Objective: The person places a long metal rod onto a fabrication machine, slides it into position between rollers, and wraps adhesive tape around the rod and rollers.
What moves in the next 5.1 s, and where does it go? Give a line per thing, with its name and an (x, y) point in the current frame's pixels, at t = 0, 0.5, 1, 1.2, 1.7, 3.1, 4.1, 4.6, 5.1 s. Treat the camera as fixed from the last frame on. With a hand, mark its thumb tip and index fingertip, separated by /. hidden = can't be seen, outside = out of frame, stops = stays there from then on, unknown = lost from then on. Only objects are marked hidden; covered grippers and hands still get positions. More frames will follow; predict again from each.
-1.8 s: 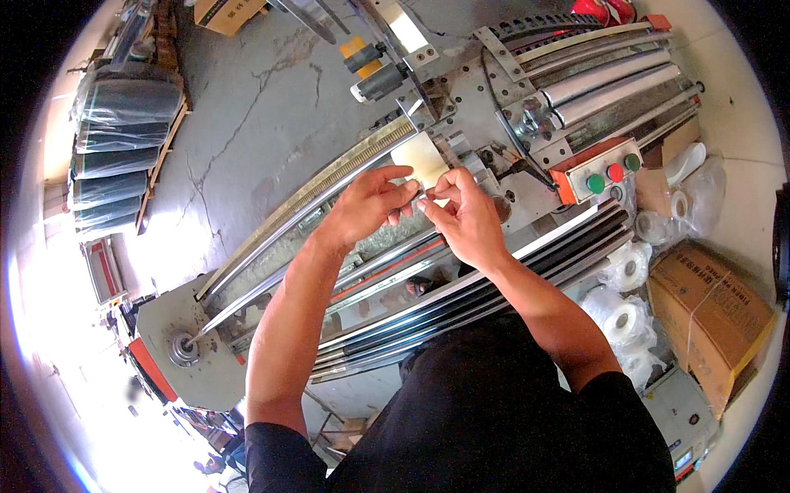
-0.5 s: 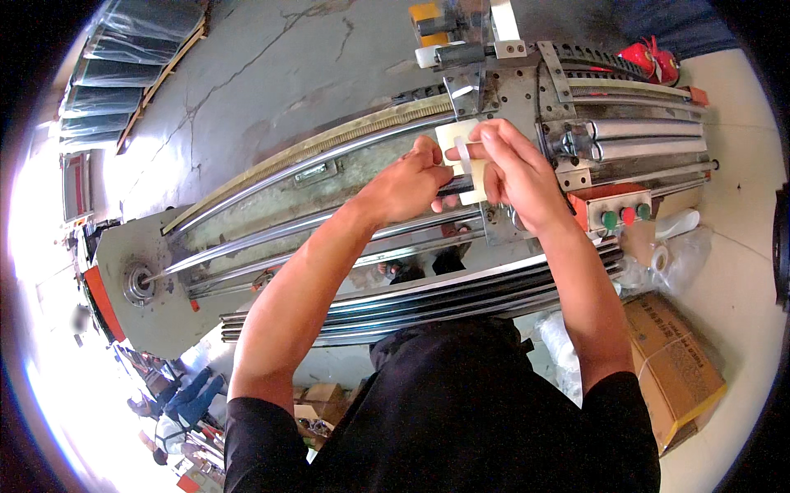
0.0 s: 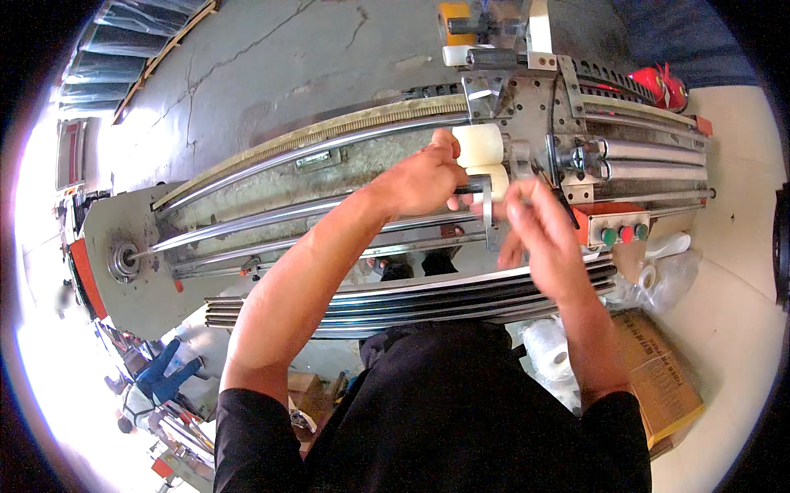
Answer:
long shiny wrapped metal rod: (302, 211) (303, 208) (316, 203) (315, 205) (320, 207) (352, 262) (390, 284) (376, 283) hidden
small white tape roll: (506, 210) (485, 222) (489, 359) (542, 255) hidden hidden hidden hidden hidden
left hand: (463, 174)/(456, 163) (482, 174)/(471, 177) (476, 175)/(458, 184) (476, 175)/(456, 188) (482, 184)/(460, 190) (267, 260)/(269, 261) (364, 286)/(372, 297) (260, 304)/(265, 305) (218, 300)/(217, 304)
right hand: (513, 194)/(502, 197) (488, 199)/(475, 200) (454, 358)/(440, 344) (526, 258)/(536, 239) (512, 252)/(519, 235) (614, 236)/(599, 223) (598, 253)/(591, 254) (569, 265)/(566, 268) (370, 321)/(374, 314)

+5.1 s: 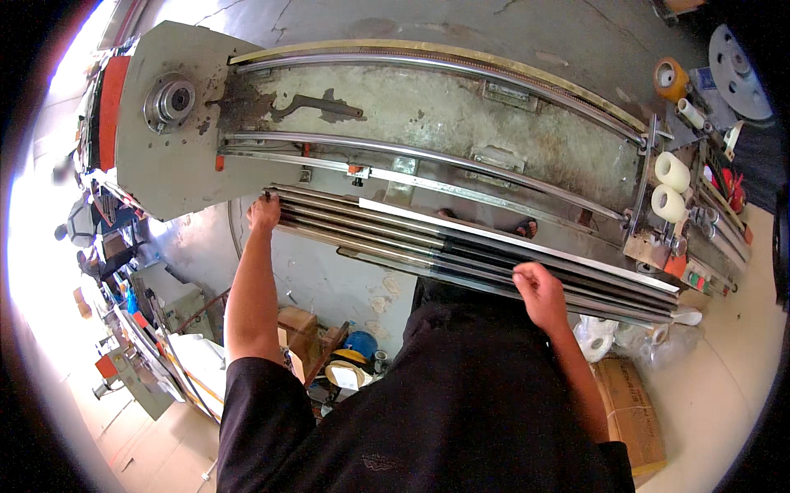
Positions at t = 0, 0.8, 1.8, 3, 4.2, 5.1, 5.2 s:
long metal rod with black sleeve: (475, 255) (462, 250) (622, 288) (671, 226) (692, 225) stops
left hand: (276, 193)/(268, 199) (275, 192)/(279, 201) (446, 251)/(418, 225) (613, 174)/(573, 156) (622, 188)/(591, 174) (632, 199)/(595, 174) (632, 197)/(598, 171)
right hand: (517, 278)/(519, 272) (450, 265)/(454, 244) (624, 288)/(631, 285) (716, 246)/(733, 224) (687, 238)/(698, 218) (693, 250)/(712, 217) (693, 247)/(712, 213)

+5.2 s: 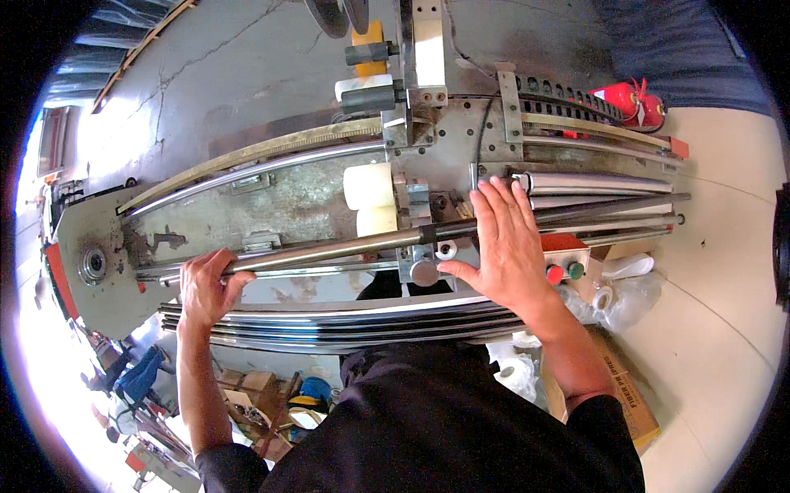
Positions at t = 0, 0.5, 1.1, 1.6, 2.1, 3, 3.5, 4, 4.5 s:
long metal rod with black sleeve: (434, 233) (416, 233) (419, 233) (411, 229) (416, 238) (417, 235) (415, 240) (417, 248) (417, 254)
thin clear film strip: hidden hidden hidden hidden hidden (343, 114) (351, 128) (361, 146) (373, 149)
left hand: (257, 276)/(229, 267) (258, 274)/(232, 262) (262, 275)/(232, 262) (345, 97)/(308, 58) unknown
right hand: (442, 261)/(476, 190) (421, 243)/(420, 218) (427, 246)/(424, 217) (433, 237)/(428, 217) (427, 247)/(423, 225) (429, 246)/(424, 223) (428, 246)/(426, 227) (429, 253)/(426, 237) (431, 260)/(425, 241)

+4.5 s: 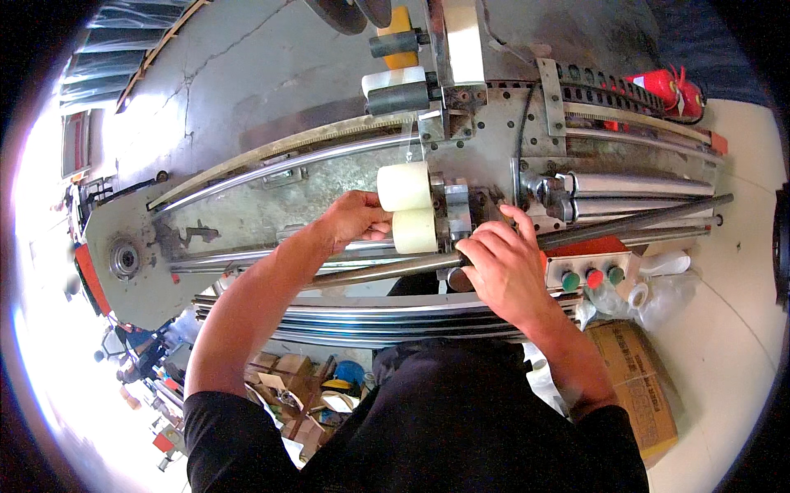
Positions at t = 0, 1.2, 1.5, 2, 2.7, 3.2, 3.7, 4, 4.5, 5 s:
long metal rod with black sleeve: (454, 259) (442, 228) (449, 224) (450, 239) (451, 235) (473, 209) (472, 207) (469, 204) (476, 200) (492, 191)
left hand: (392, 211)/(394, 214) (414, 240)/(410, 219) (407, 236)/(403, 184) (404, 256)/(400, 197) (374, 254)/(360, 250) (363, 229)/(356, 214) (426, 251)/(412, 191) (428, 251)/(414, 188) (426, 245)/(414, 185) (417, 236)/(404, 180)
right hand: (469, 264)/(463, 246) (463, 237)/(460, 214) (461, 233)/(459, 211) (462, 239)/(465, 218) (411, 252)/(432, 227) (517, 215)/(525, 190) (514, 210)/(520, 194) (460, 230)/(459, 202) (455, 215)/(460, 198) (430, 198)/(439, 182)

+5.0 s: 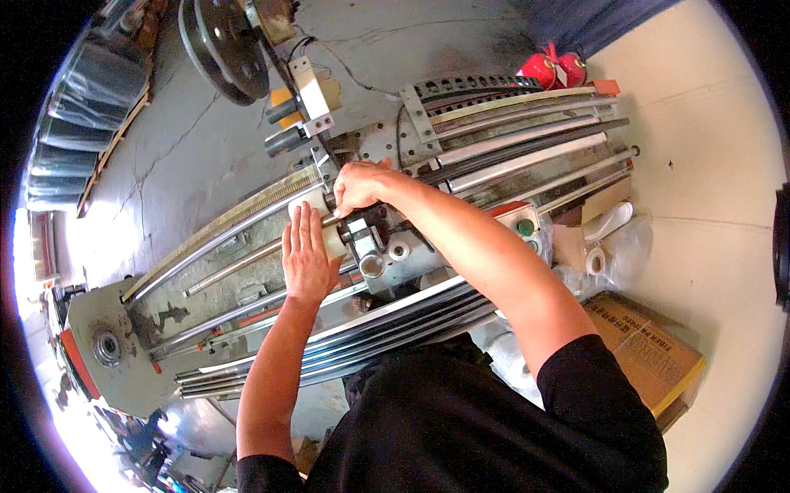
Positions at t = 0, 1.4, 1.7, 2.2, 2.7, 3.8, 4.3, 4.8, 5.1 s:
long metal rod with black sleeve: (385, 200) (371, 202) (360, 205) (352, 211) (272, 249) (254, 258) (255, 255) (238, 261) (236, 259)
left hand: (339, 256)/(313, 209) (343, 254)/(319, 211) (336, 255)/(315, 210) (326, 264)/(307, 213) (251, 285)/(237, 250) (186, 314)/(154, 277) (164, 306)/(158, 293) (161, 309)/(155, 303) (170, 306)/(164, 295)
right hand: (337, 219)/(343, 207) (431, 306)/(421, 293) (429, 311)/(417, 299) (432, 320)/(422, 313) (313, 381)/(303, 359) (529, 140)/(534, 130) (540, 140)/(544, 128) (513, 157)/(519, 139) (473, 172)/(479, 149)

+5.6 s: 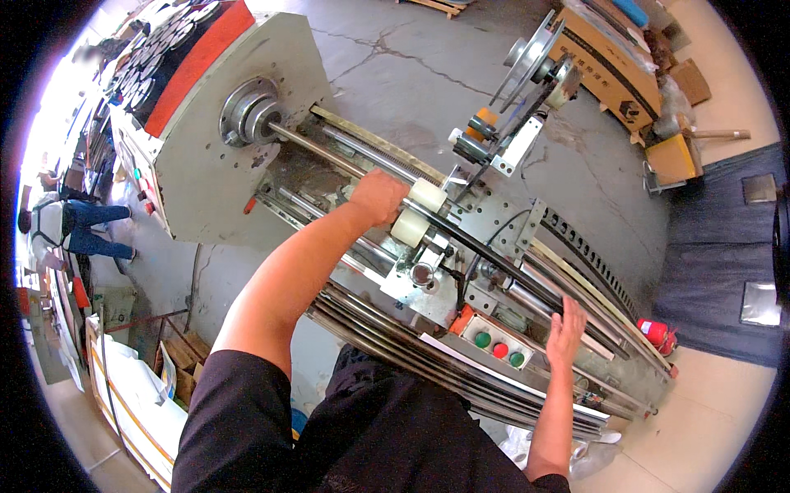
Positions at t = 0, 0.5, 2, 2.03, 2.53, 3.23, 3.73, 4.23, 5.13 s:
long metal rod with black sleeve: (467, 239) (455, 236) (444, 232) (443, 232) (433, 203) (443, 230) (426, 220) stops
left hand: (391, 212)/(394, 200) (320, 171)/(318, 160) (330, 185)/(328, 172) (339, 190)/(338, 175) (348, 172)/(349, 153) (375, 211)/(379, 192) (292, 158)/(290, 148) (351, 202)/(354, 179) (293, 164)/(295, 146)
right hand: (555, 314)/(566, 297) (558, 313)/(568, 300) (542, 298)/(555, 289) (536, 294)/(549, 285) (539, 193)/(545, 198) (518, 275)/(538, 266) (481, 265)/(502, 253) (459, 258)/(483, 246) (426, 242)/(459, 226)

